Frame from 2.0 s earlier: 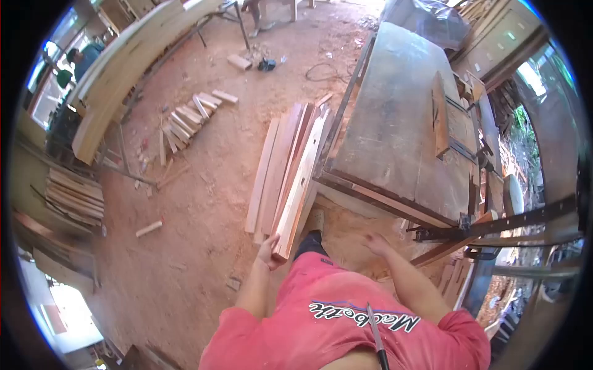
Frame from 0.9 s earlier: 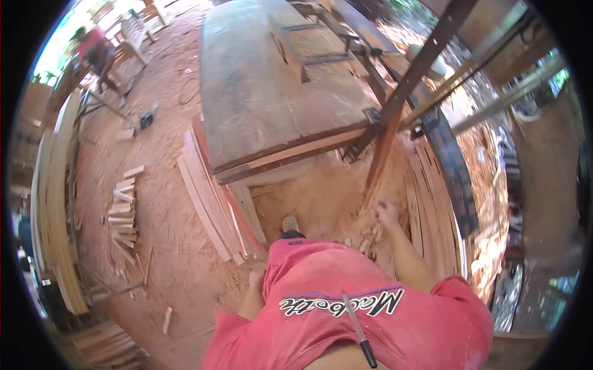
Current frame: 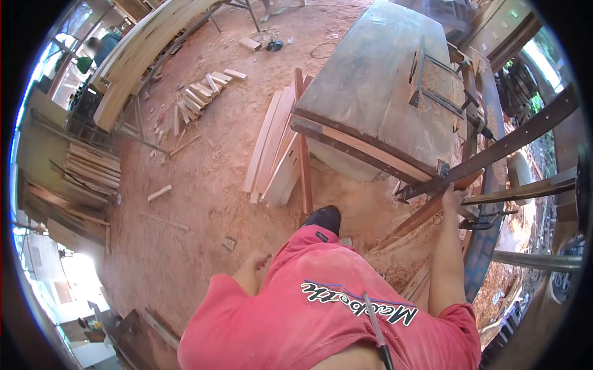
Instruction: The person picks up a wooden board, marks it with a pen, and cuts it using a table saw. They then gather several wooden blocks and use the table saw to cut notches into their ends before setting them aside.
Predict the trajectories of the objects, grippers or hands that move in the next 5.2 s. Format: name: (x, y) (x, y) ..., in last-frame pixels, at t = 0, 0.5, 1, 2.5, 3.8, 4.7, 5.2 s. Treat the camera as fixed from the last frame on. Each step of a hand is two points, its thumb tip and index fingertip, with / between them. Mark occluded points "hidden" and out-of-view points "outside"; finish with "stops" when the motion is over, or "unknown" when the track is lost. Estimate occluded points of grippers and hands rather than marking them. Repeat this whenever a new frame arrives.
long wooden board with mortise slots: (429, 210) (432, 210) (427, 221) (371, 139) (399, 165) (400, 173) (402, 168)
left hand: (271, 255)/(268, 259) (277, 226)/(270, 227) (273, 251)/(267, 253) (352, 135)/(355, 128) (321, 65)/(314, 66) (333, 67)/(328, 69) (332, 61)/(326, 65)
right hand: (451, 180)/(465, 188) (451, 179)/(468, 190) (449, 196)/(463, 200) (484, 280)/(487, 258) (472, 255)/(468, 245) (448, 265)/(444, 252) (465, 252)/(463, 242)

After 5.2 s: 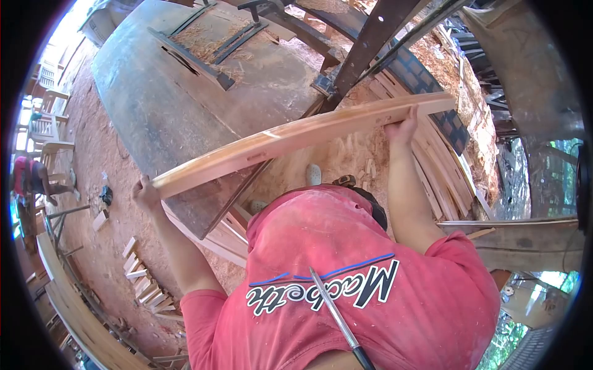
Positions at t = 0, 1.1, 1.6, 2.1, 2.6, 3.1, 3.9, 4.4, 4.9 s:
long wooden board with mortise slots: (301, 135) (288, 148) (225, 189) (156, 225) (109, 260) (60, 55) outside outside outside
left hand: (144, 173)/(146, 177) (139, 194)/(144, 190) (126, 272)/(121, 256) (132, 321)/(119, 303) unknown
right hand: (418, 104)/(403, 97) (404, 111)/(396, 109) (286, 147)/(275, 142) (185, 231)/(164, 202) (267, 113)/(256, 94) (97, 48)/(105, 3) (110, 19)/outside (113, 17)/outside (124, 33)/(131, 16)

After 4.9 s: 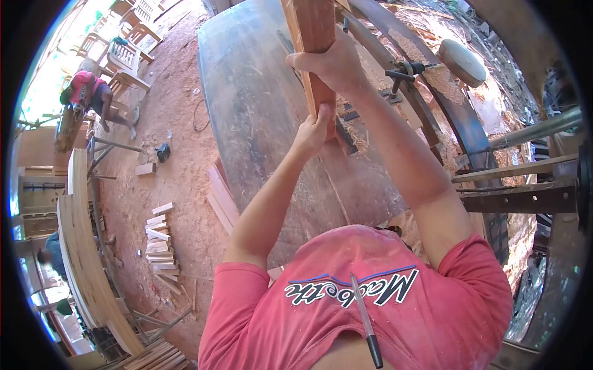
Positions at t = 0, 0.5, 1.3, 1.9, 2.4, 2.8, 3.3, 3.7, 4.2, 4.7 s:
long wooden board with mortise slots: (310, 18) (307, 24) (304, 64) (302, 67) (299, 62) (296, 61) (293, 55) (291, 22) (288, 16) (286, 18)
left hand: (326, 103)/(321, 120) (321, 97)/(319, 113) (311, 81)/(313, 100) (308, 76)/(311, 96) (305, 73)/(309, 92) (304, 69)/(307, 89) (303, 67)/(307, 89) (301, 66)/(304, 87) (299, 65)/(305, 85) (297, 62)/(303, 81)
right hand: (290, 58)/(301, 38) (292, 55)/(300, 34) (288, 36)/(291, 6) (284, 32)/(288, 10) (281, 30)/(285, 11) (280, 28)/(282, 7) (278, 26)/(278, 3) (276, 24)/(279, 2) stops

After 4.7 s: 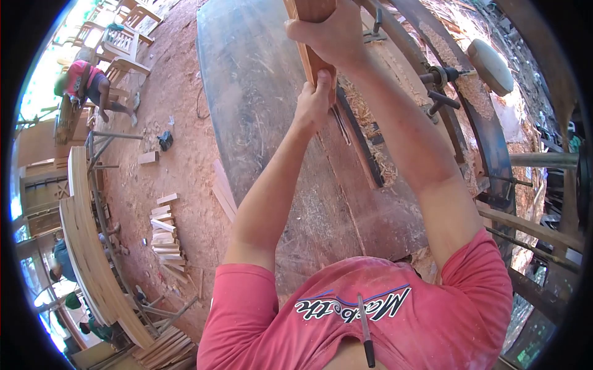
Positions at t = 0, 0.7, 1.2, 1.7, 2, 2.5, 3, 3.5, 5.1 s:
long wooden board with mortise slots: (311, 11) (307, 42) (297, 30) outside (212, 5) (198, 264) (231, 338) (258, 328) (204, 364)
left hand: (322, 71)/(327, 91) (317, 58)/(325, 79) (305, 42)/(307, 60) (284, 21)/(282, 29) (251, 82)/(254, 83) (263, 325)/(273, 328) (268, 365)/(265, 345) outside outside
right hand: (298, 21)/outside (288, 11)/outside outside outside (199, 36)/(211, 18) (190, 233)/(180, 226) (197, 325)/(200, 320) (283, 368)/(275, 358) (381, 273)/(370, 260)

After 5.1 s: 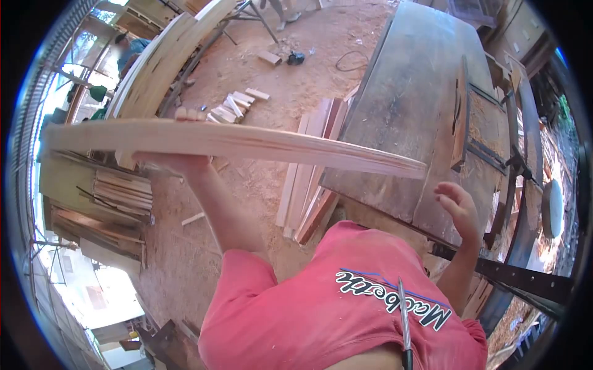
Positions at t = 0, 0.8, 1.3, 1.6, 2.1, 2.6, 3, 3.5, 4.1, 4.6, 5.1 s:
long wooden board with mortise slots: (232, 142) (409, 93) (487, 87) (484, 83) (486, 85) (490, 67) (490, 67) (479, 81) (476, 87) (474, 82) (475, 76)

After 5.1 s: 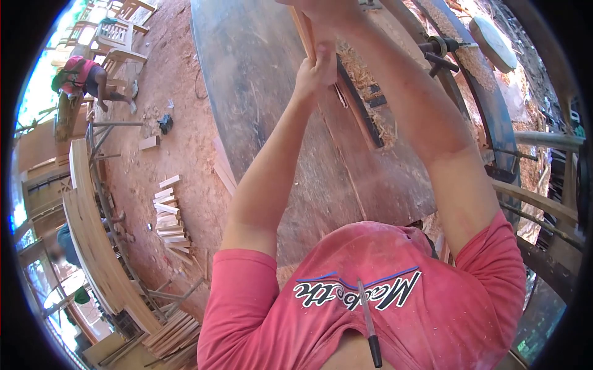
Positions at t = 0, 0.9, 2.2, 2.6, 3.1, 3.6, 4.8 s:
long wooden board with mortise slots: (312, 32) outside outside (63, 79) (186, 238) (271, 263) (273, 256)
left hand: (324, 43)/(332, 64) (311, 30)/(323, 47) (251, 62)/(253, 55) (223, 204)/(232, 190) (270, 316)/(266, 311) (311, 336)/(309, 337) (328, 324)/(322, 322)
right hand: outside outside (188, 26)/outside (158, 233)/(153, 193) (186, 280)/(187, 271) (266, 262)/(270, 261) (409, 267)/(410, 268)

